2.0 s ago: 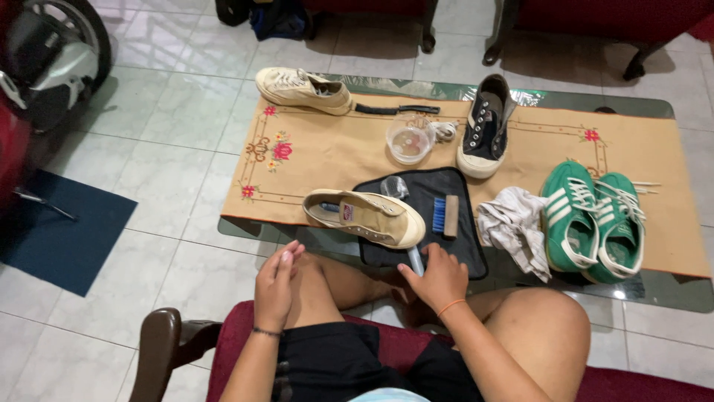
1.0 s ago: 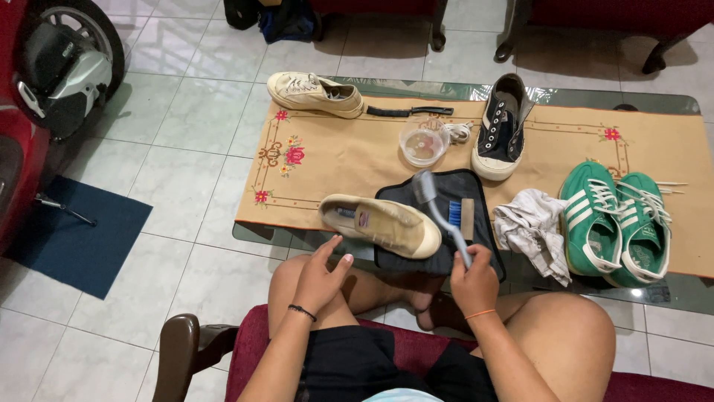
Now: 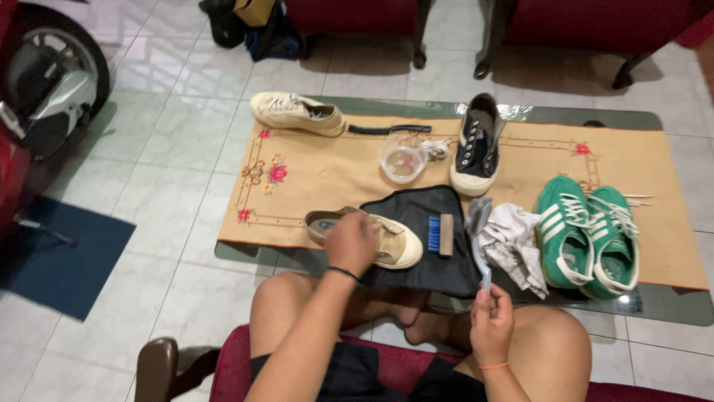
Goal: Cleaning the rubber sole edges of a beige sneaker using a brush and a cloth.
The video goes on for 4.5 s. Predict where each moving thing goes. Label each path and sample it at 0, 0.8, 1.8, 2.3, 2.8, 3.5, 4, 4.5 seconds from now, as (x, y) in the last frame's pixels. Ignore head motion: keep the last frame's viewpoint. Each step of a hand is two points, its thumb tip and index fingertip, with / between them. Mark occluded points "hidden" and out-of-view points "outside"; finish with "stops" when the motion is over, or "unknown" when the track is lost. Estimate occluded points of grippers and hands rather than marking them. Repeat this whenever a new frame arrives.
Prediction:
beige sneaker without laces: (375, 238) (372, 241) (376, 263) (380, 263) (380, 255) (379, 251) (382, 246) (380, 244)
grey long-handled brush: (479, 251) (482, 250) (408, 298) (379, 291) (374, 273) (372, 279) (376, 260) (370, 272)
left hand: (373, 226)/(368, 227) (366, 214)/(367, 218) (362, 276)/(356, 257) (352, 268)/(356, 252) (354, 267)/(356, 251) (346, 263)/(348, 249) (354, 264)/(354, 249) (348, 262)/(349, 247)
right hand: (485, 293)/(482, 288) (489, 288)/(482, 287) (418, 341)/(413, 318) (390, 319)/(390, 296) (383, 302)/(380, 282) (390, 312)/(385, 291) (388, 285)/(383, 272) (381, 305)/(380, 281)

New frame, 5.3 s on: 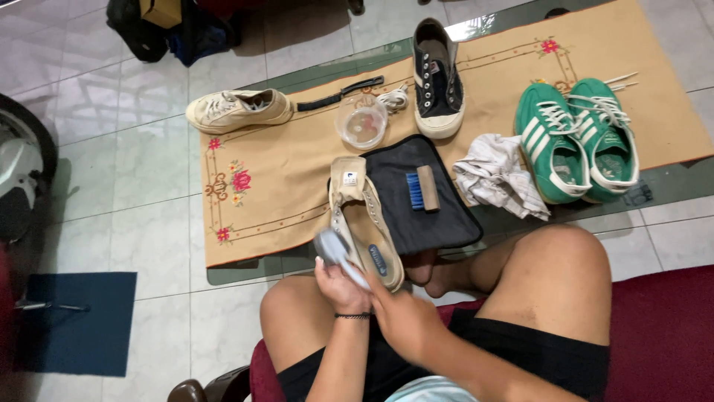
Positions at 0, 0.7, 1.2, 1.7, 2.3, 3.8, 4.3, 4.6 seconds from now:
grey long-handled brush: (353, 271) (355, 247) (358, 257) (365, 266) (377, 269) (396, 255) (384, 259) (366, 249)
left hand: (319, 258)/(336, 243) (310, 265)/(334, 236) (311, 264)/(334, 238) (309, 265)/(333, 235) (321, 253)/(332, 233) (359, 249)/(335, 232) (352, 252)/(332, 222) (343, 252)/(333, 228)
right hand: (374, 303)/(362, 268) (374, 272)/(368, 253) (380, 288)/(373, 263) (393, 295)/(384, 271) (400, 294)/(391, 277) (426, 272)/(413, 258) (408, 281)/(395, 260) (384, 268)/(378, 250)

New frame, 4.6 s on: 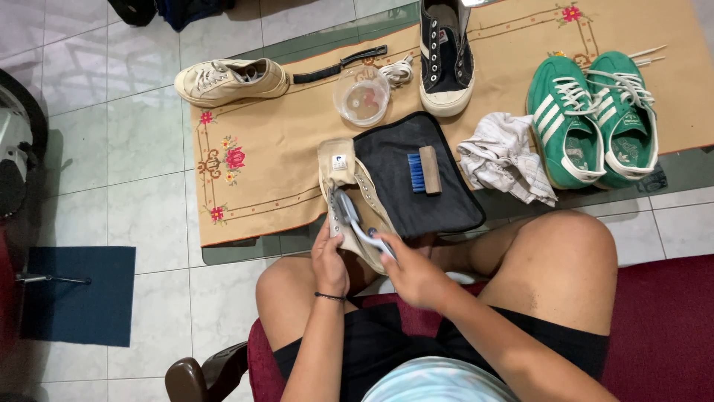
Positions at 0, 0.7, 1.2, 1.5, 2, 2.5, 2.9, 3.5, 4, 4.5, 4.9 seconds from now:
grey long-handled brush: (364, 234) (376, 250) (372, 251) (362, 265) (359, 262) (355, 243) (361, 243) (351, 221) (345, 230) (359, 251) (352, 237)
left hand: (340, 236)/(330, 211) (336, 231)/(326, 208) (334, 229)/(327, 206) (329, 228)/(319, 206) (310, 234)/(322, 207) (303, 233)/(318, 207) (302, 234)/(322, 206) (312, 231)/(317, 203) (307, 232)/(313, 202) (298, 228)/(317, 200) (301, 229)/(316, 199)
right hand: (382, 255)/(376, 235) (396, 267)/(384, 253) (388, 273)/(379, 255) (383, 297)/(374, 270) (385, 290)/(374, 264) (378, 268)/(367, 242) (390, 270)/(380, 244) (365, 242)/(359, 221) (363, 254)/(356, 230) (385, 284)/(373, 258) (372, 261)/(363, 235)

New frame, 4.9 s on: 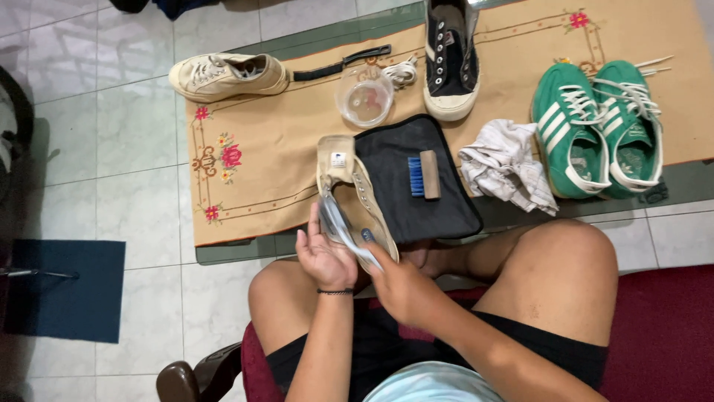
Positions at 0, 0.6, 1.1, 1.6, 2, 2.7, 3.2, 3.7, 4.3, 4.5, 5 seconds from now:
grey long-handled brush: (353, 243) (373, 258) (372, 252) (362, 254) (344, 229) (361, 257) (358, 255) (365, 249) (372, 257) (344, 211) (354, 221)
left hand: (300, 234)/(315, 202) (307, 233)/(318, 202) (321, 227)/(312, 201) (333, 234)/(319, 213) (320, 230)/(315, 210) (315, 228)/(314, 209) (314, 226)/(313, 209) (314, 228)/(315, 206) (316, 225)/(323, 210) (327, 224)/(329, 214) (328, 227)/(337, 219)
right hand: (372, 269)/(363, 242) (395, 280)/(383, 257) (401, 271)/(386, 257) (382, 265)/(371, 249) (360, 247)/(353, 232) (384, 273)/(373, 256) (377, 275)/(369, 258) (387, 283)/(371, 257) (382, 292)/(371, 268) (323, 236)/(346, 229) (357, 249)/(351, 236)

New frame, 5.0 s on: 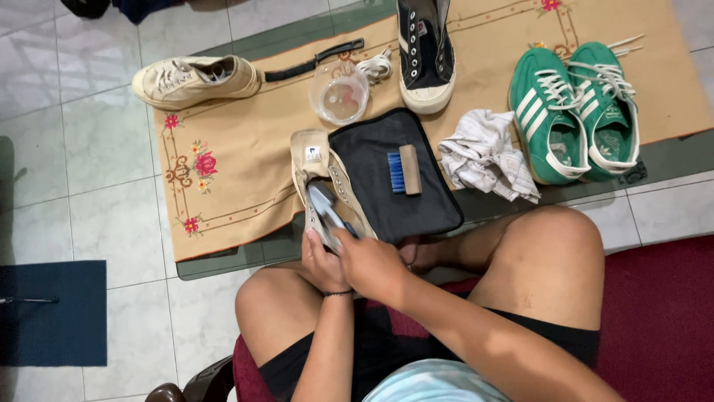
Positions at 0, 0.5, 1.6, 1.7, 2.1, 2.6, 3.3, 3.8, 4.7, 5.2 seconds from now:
grey long-handled brush: (336, 220) (349, 234) (341, 227) (326, 211) (346, 232) (353, 244) (388, 264) (428, 225) (466, 227) (404, 118)
left hand: (310, 228)/(320, 218) (309, 223)/(313, 209) (311, 224)/(311, 206) (314, 223)/(313, 207) (315, 225)/(314, 208) (312, 228)/(314, 207) (310, 230)/(307, 211) (280, 304)/(285, 276) (276, 393)/(327, 363) unknown
right hand: (341, 249)/(334, 235) (360, 263)/(354, 251) (353, 253)/(345, 241) (330, 238)/(323, 226) (358, 256)/(352, 249) (364, 264)/(355, 258) (402, 293)/(392, 265) (449, 250)/(422, 226) (474, 243)/(442, 240) (426, 141)/(417, 113)

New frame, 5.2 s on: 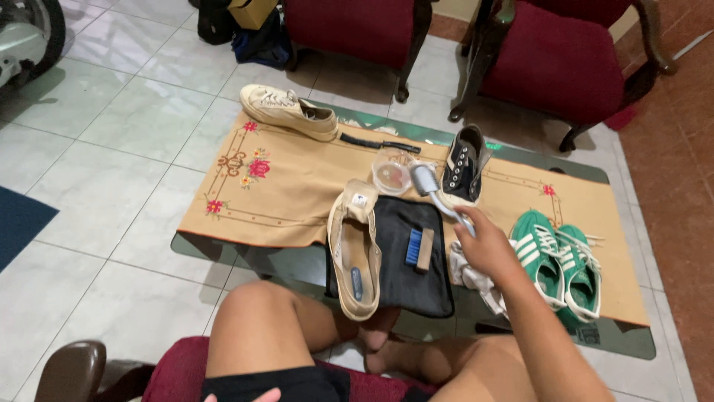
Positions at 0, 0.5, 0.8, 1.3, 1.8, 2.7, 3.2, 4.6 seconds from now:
beige sneaker without laces: (354, 248) (354, 248) (358, 250) (362, 254) (366, 254) (367, 253) (361, 253) (356, 254)
grey long-handled brush: (445, 207) (408, 176) (408, 176) (423, 176) (424, 194) (424, 197) (430, 204) (426, 199)
right hand: (456, 230)/(455, 208) (419, 182)/(417, 176) (418, 179)/(416, 177) (436, 200)/(439, 192) (437, 224)/(442, 218) (432, 227)/(439, 222) (436, 236)/(437, 223) (435, 230)/(434, 213)

